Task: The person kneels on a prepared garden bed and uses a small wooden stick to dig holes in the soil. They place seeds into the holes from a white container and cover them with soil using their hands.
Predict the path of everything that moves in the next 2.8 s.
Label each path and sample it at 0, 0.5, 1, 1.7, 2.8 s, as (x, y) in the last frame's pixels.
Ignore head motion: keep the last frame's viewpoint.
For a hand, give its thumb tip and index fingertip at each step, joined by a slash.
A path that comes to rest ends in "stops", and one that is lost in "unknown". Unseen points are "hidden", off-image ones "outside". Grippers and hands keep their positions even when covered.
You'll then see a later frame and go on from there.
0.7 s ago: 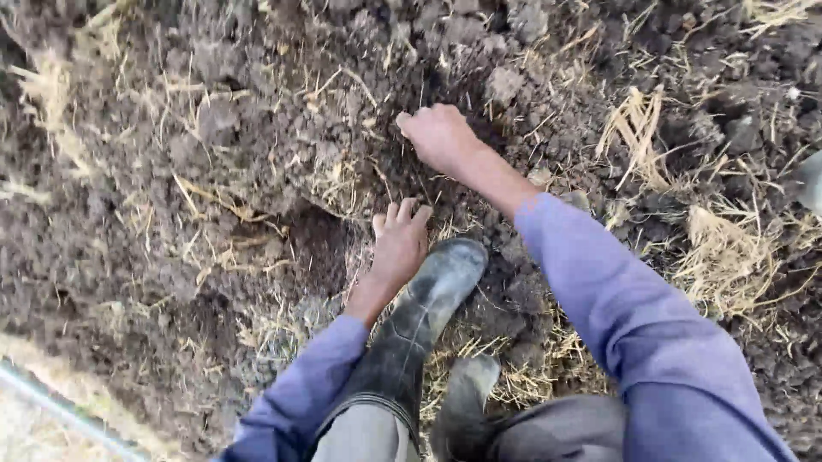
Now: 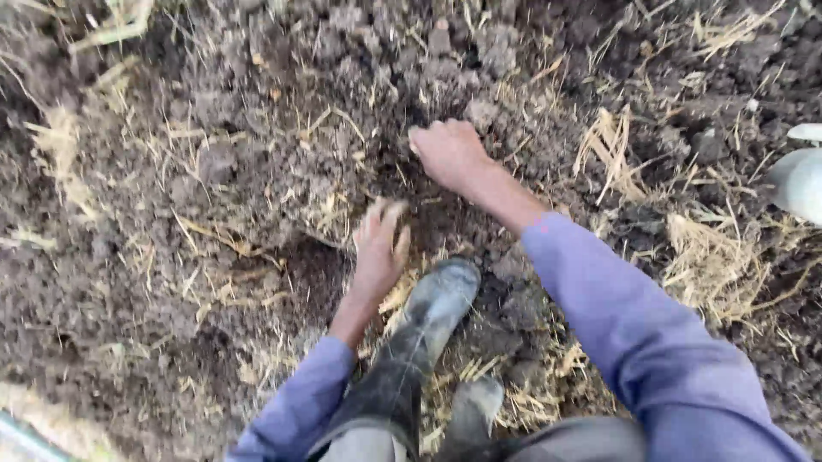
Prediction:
small wooden digging stick: hidden (425, 166) (424, 190) (445, 192) hidden
left hand: (404, 232)/(410, 204) (405, 201)/(408, 167) (407, 184)/(395, 153) (424, 173)/(422, 161) (422, 189)/(409, 152)
right hand: (427, 153)/(428, 157) (454, 171)/(455, 175) (442, 186)/(433, 177) (447, 200)/(450, 196) (440, 163)/(434, 147)

